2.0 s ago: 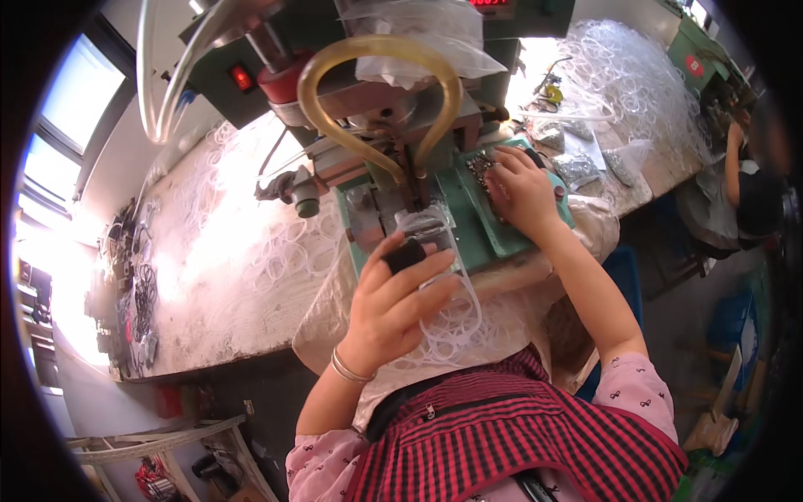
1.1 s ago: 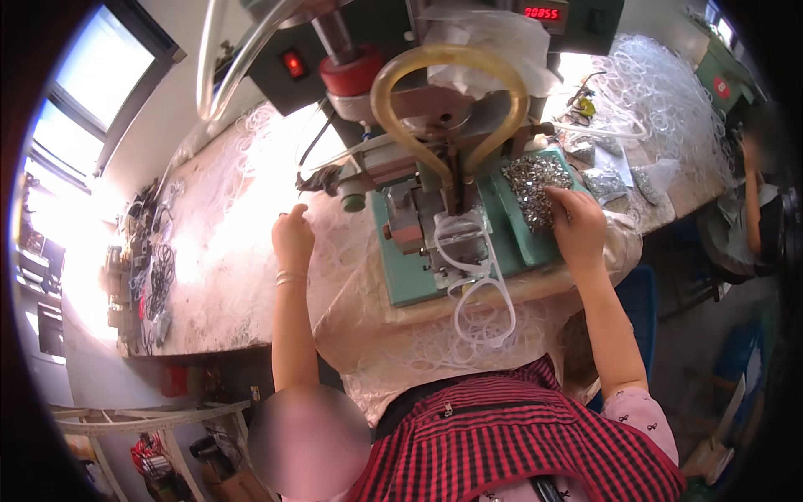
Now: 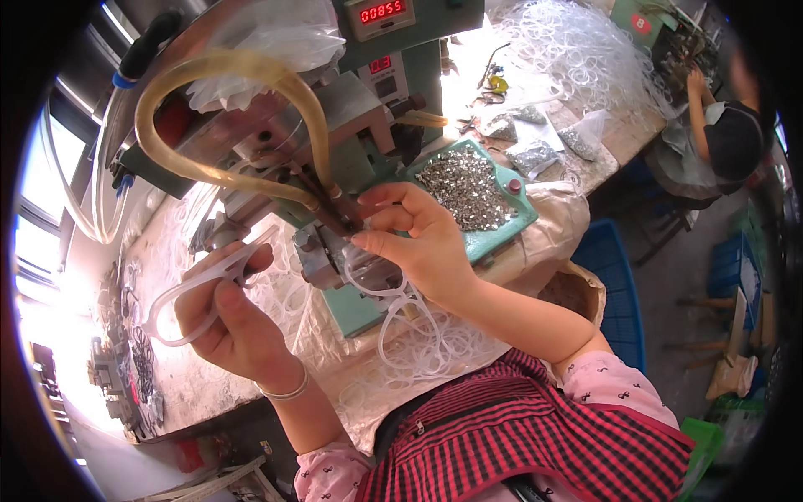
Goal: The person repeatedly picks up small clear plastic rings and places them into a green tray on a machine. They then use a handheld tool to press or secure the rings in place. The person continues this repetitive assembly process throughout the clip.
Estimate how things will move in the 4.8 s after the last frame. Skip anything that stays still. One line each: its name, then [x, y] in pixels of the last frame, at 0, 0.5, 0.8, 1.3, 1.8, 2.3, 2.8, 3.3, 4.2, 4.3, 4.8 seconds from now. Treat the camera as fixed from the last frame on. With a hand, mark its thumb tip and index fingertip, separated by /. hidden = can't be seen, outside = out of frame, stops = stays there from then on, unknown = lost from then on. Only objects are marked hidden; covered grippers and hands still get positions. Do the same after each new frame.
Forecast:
clear plastic eyeglass frame: [207, 286] [314, 320] [395, 295] [392, 302] [392, 302] [392, 302] [392, 302] hidden hidden hidden hidden
clear plastic eyeglass frame: hidden hidden hidden hidden hidden [245, 289] [195, 298] [398, 297] stops
left hand: [221, 285]/[220, 258] [319, 305]/[309, 293] [407, 305]/[409, 292] [267, 378]/[259, 371] [234, 286]/[233, 279] [253, 282]/[254, 266] [217, 294]/[211, 265] [404, 305]/[409, 294] [242, 318]/[233, 300] [238, 322]/[224, 307] [269, 302]/[270, 294]
right hand: [361, 240]/[366, 198] [386, 257]/[378, 209] [467, 201]/[470, 191] [525, 178]/[520, 173] [487, 201]/[486, 192] [399, 222]/[389, 198] [363, 243]/[363, 196] [466, 202]/[470, 196] [486, 199]/[483, 191] [521, 204]/[516, 197] [383, 230]/[385, 201]

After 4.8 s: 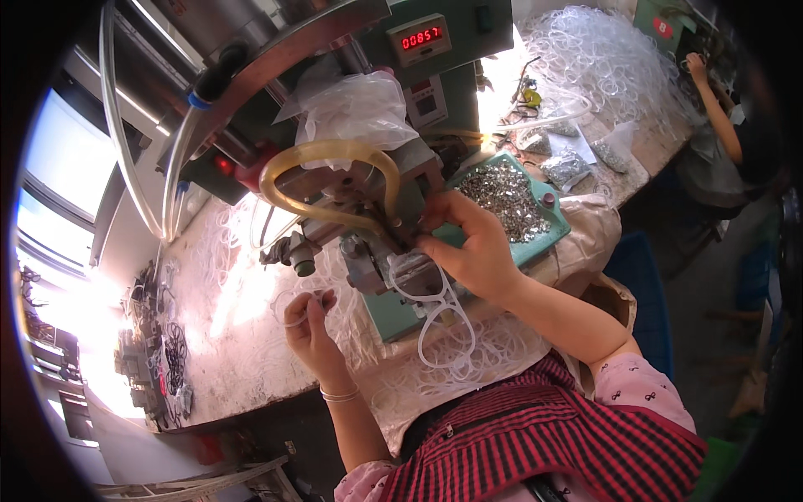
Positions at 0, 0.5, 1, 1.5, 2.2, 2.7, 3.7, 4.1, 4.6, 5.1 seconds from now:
clear plastic eyeglass frame: [299, 310] [312, 320] [445, 297] [435, 300] [435, 300] [435, 300] hidden hidden hidden hidden
clear plastic eyeglass frame: hidden hidden hidden hidden [307, 281] [259, 294] [440, 301] stops
left hand: [311, 301]/[312, 294] [326, 306]/[316, 289] [442, 311]/[446, 299] [269, 278]/[256, 291] [310, 279]/[320, 281] [275, 303]/[275, 280] [336, 357]/[333, 350] [290, 301]/[287, 298] [291, 282]/[298, 297] [284, 312]/[287, 297]
right hand: [424, 236]/[427, 209] [433, 255]/[431, 210] [508, 198]/[507, 195] [498, 196]/[499, 189] [438, 230]/[434, 209] [407, 245]/[408, 205] [507, 200]/[505, 197] [485, 187]/[482, 178] [519, 232]/[516, 225] [418, 239]/[422, 206]

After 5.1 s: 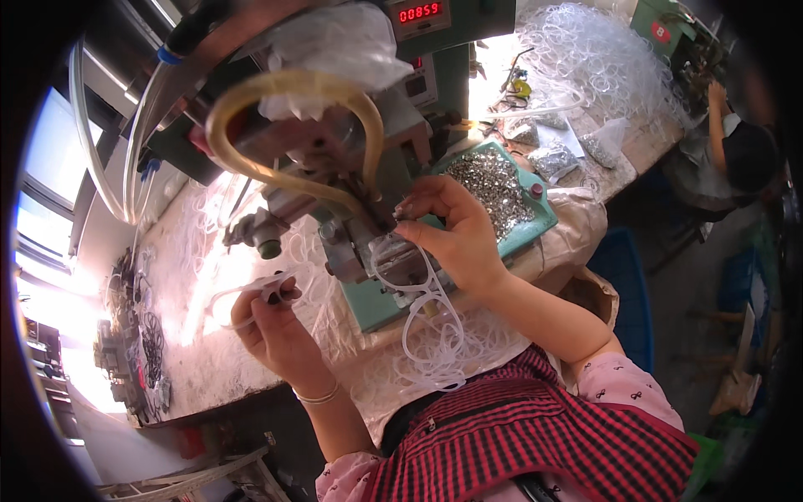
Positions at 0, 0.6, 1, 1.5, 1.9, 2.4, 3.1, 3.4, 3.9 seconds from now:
clear plastic eyeglass frame: [251, 295] [334, 321] [373, 303] [427, 289] [420, 292] stops
clear plastic eyeglass frame: hidden hidden hidden hidden hidden hidden [287, 294] [227, 292] [232, 249]
left hand: [260, 305]/[263, 289] [338, 326]/[322, 311] [375, 308]/[371, 297] [426, 299]/[434, 291] [313, 304]/[294, 284] [320, 238]/[306, 228] [290, 285]/[292, 276] [249, 284]/[243, 254] [235, 261]/[234, 233]
right hand: [402, 229]/[407, 194] [428, 235]/[422, 219] [426, 224]/[414, 203] [463, 208]/[466, 200] [490, 187]/[488, 185] [446, 200]/[444, 186] [410, 232]/[414, 188] [389, 235]/[394, 183] [390, 233]/[395, 185]

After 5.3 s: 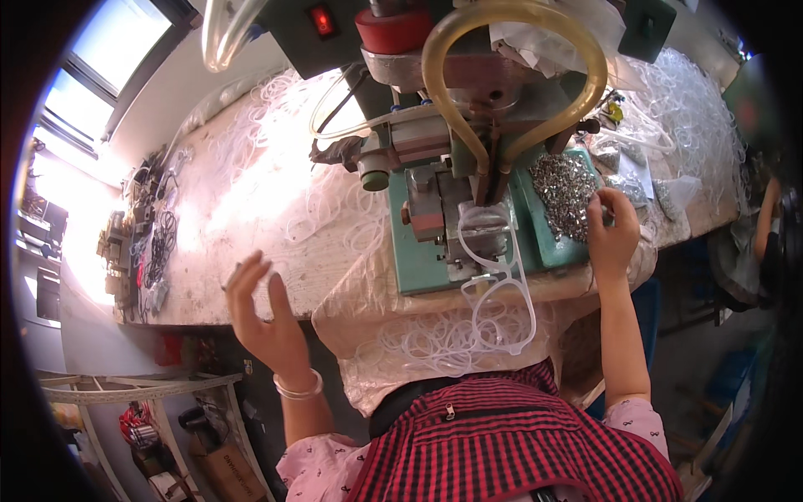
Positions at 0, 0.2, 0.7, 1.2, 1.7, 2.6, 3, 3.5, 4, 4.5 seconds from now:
clear plastic eyeglass frame: [497, 276] [497, 276] [497, 276] [497, 276] [477, 287] hidden hidden hidden hidden hidden
clear plastic eyeglass frame: hidden hidden [304, 258] [323, 254] [441, 241] [494, 274] [494, 274] [494, 274] [494, 274] hidden
clear plastic eyeglass frame: hidden hidden hidden hidden hidden hidden hidden hidden [281, 277] [481, 290]
left hand: [294, 275]/[280, 261] [289, 244]/[285, 230] [280, 257]/[291, 270] [289, 240]/[303, 255] [456, 275]/[422, 297] [312, 279]/[303, 267] [314, 214]/[323, 207] [333, 159]/[337, 152] [285, 244]/[305, 189] [486, 311]/[481, 285]
right hand: [591, 199]/[595, 194] [582, 191]/[583, 184] [623, 255]/[624, 248] [493, 200]/[506, 164] [523, 209]/[531, 182] [585, 201]/[583, 196] [562, 203]/[560, 191] [553, 207]/[552, 191] [479, 205]/[511, 141] [553, 217]/[555, 194]

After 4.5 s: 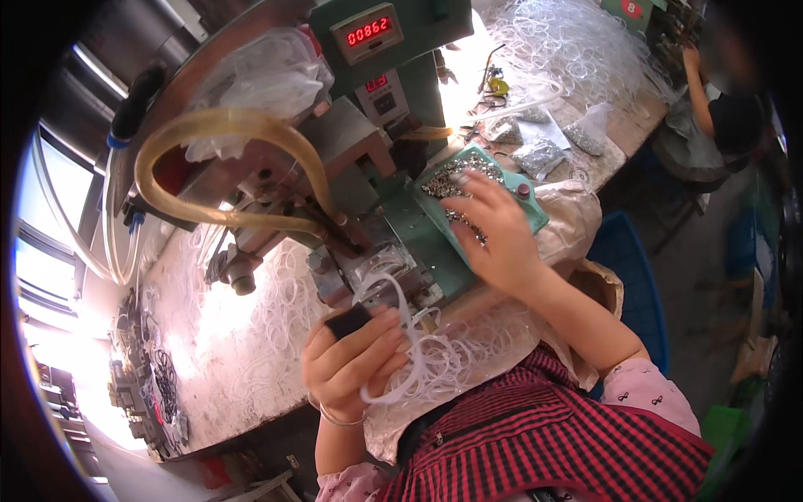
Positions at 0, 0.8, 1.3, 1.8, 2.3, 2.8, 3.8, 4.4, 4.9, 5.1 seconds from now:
clear plastic eyeglass frame: [391, 336] [408, 315] [408, 315] [408, 315] [408, 315] hidden hidden hidden hidden hidden
clear plastic eyeglass frame: hidden hidden hidden hidden [215, 313] [407, 317] [408, 316] [408, 316] [408, 316] [397, 309]
clear plastic eyeglass frame: hidden hidden hidden hidden hidden hidden hidden hidden [233, 346] [267, 355]
left hand: [410, 349]/[392, 332] [477, 483]/[506, 462] [373, 484]/[415, 455] [261, 267]/[238, 260] [233, 326]/[234, 304] [421, 320]/[423, 312] outside [252, 291]/[241, 280] [245, 329]/[234, 303] [291, 327]/[280, 314]
right hand: [459, 229]/[451, 208] [492, 194]/[485, 190] [517, 223]/[512, 215] [399, 232]/[398, 214] [373, 262]/[374, 212] [493, 216]/[494, 207] [475, 209]/[470, 200] [441, 243]/[433, 208] [376, 256]/[377, 200] [390, 285]/[385, 226]

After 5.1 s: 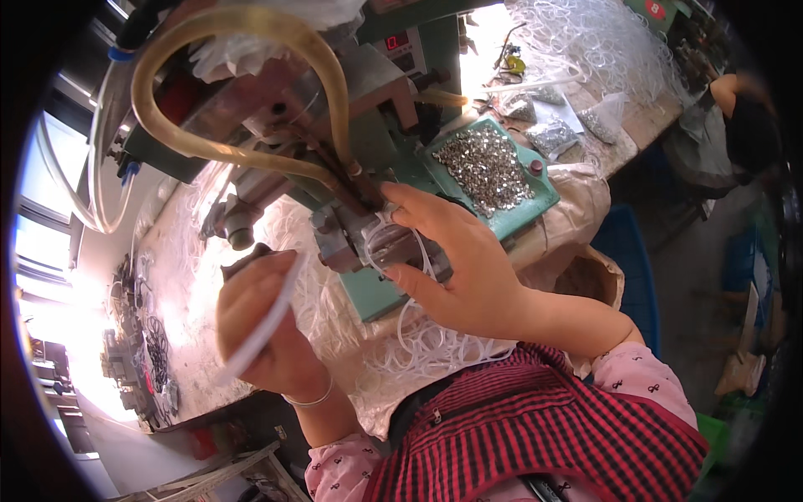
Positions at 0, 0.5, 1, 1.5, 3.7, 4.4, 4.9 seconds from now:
clear plastic eyeglass frame: [263, 320] [425, 293] [428, 282] [428, 282] hidden hidden hidden
left hand: [292, 289]/[280, 274] [424, 289]/[433, 277] [223, 308]/[215, 302] [262, 258]/[261, 262] [253, 330]/[249, 323] [287, 221]/[288, 212] [199, 339]/[202, 325]
right hand: [402, 249]/[402, 185] [466, 169]/[469, 165] [515, 160]/[511, 152] [532, 207]/[536, 200] [524, 160]/[519, 153] [533, 214]/[528, 203] [392, 214]/[393, 161]

